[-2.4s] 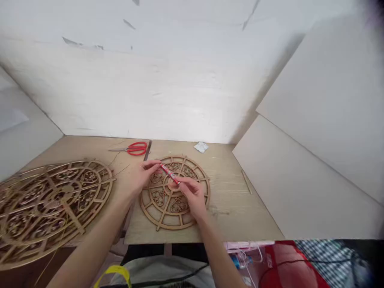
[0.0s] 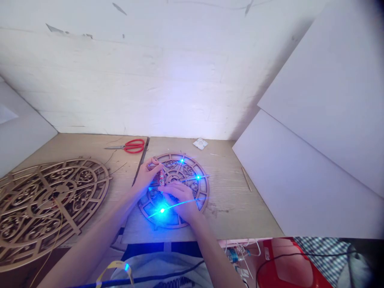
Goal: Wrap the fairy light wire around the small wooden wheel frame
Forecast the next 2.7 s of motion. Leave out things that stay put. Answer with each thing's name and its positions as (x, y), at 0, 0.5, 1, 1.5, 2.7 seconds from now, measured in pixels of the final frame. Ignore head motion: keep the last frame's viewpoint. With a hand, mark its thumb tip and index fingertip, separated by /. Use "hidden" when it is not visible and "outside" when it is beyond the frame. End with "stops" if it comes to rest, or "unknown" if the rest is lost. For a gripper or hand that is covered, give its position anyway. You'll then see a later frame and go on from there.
right hand: (164, 193)/(155, 190) (167, 191)/(158, 188) (170, 189)/(160, 187) stops

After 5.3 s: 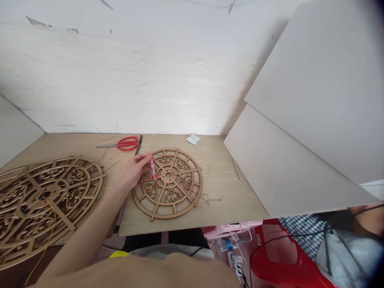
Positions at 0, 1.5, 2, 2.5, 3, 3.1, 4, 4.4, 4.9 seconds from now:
thin fairy light wire: hidden hidden hidden hidden hidden hidden (211, 174) (192, 189) (204, 193)

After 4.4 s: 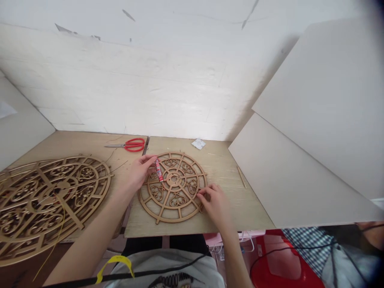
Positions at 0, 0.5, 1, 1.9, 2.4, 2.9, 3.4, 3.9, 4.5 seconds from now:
red and white battery stick: (158, 170) (159, 169) (158, 169) (158, 166) (160, 167) (159, 156) (159, 152) (163, 154) (164, 153)
small wooden wheel frame: (173, 183) (173, 183) (173, 183) (173, 183) (173, 183) (172, 170) (171, 165) stops
thin fairy light wire: (197, 194) (209, 198) (203, 181) (177, 168) (186, 180) (180, 165) (175, 147) (172, 156) (172, 157)
left hand: (158, 157)/(157, 158) (158, 157)/(157, 157) (157, 156)/(156, 157) (152, 155)/(150, 158) (154, 155)/(152, 157) (154, 145)/(151, 148) (151, 144)/(149, 147) (155, 146)/(153, 149) (156, 147)/(153, 150)
right hand: (199, 193)/(198, 194) (211, 198)/(209, 201) (207, 185)/(206, 186) (178, 165)/(180, 166) (190, 181)/(188, 179) (183, 163)/(181, 162) (176, 148)/(175, 147) (173, 157)/(172, 157) (172, 157)/(173, 159)

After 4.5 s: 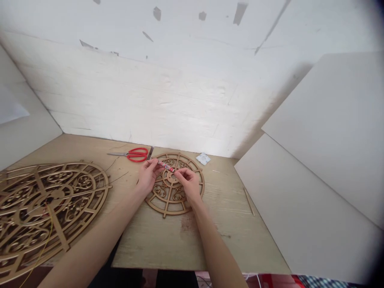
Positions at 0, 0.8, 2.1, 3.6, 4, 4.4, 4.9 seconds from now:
red and white battery stick: (167, 166) (168, 168) (174, 166) (178, 167) (169, 168) (163, 174) (162, 172)
left hand: (159, 159)/(156, 162) (161, 159)/(159, 163) (164, 160)/(162, 160) (168, 169)/(168, 167) unknown
right hand: (175, 172)/(175, 174) (174, 174)/(175, 168) (185, 171)/(182, 167) (188, 170)/(185, 167) (175, 178)/(171, 173) (165, 184)/(162, 175) (213, 165)/(213, 164)

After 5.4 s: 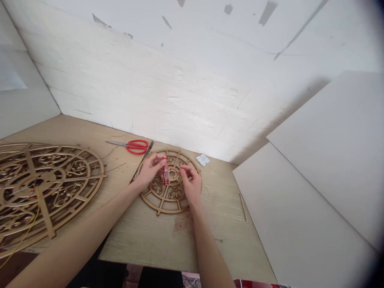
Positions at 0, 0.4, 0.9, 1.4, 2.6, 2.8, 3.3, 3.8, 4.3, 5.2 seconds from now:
thin fairy light wire: (179, 167) (197, 167) (172, 174) (173, 171) (171, 174) (171, 173) (172, 171) (175, 168) stops
right hand: (182, 168)/(181, 167) (200, 167)/(199, 166) (175, 176)/(170, 175) (174, 178)/(172, 167) (172, 176)/(170, 176) (174, 175)/(171, 175) (175, 173)/(172, 173) (176, 170)/(174, 169) stops

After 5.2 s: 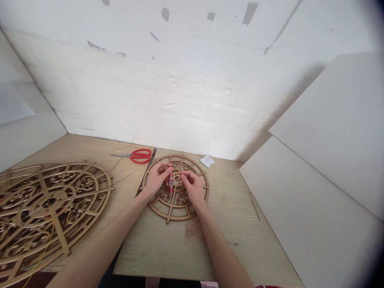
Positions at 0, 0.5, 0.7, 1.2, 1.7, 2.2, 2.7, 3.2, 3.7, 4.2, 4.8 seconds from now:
thin fairy light wire: (179, 173) (181, 172) (181, 172) (184, 172) (194, 170) (189, 179) (189, 180) (191, 172) (197, 173) (200, 169) (190, 175)
right hand: (181, 175)/(179, 173) (183, 173)/(181, 173) (183, 173)/(181, 173) (185, 173)/(183, 173) (202, 167)/(194, 170) (191, 177)/(191, 181) (190, 180)/(189, 183) (192, 174)/(190, 173) (198, 174)/(196, 173) (203, 170)/(203, 167) (192, 175)/(199, 168)

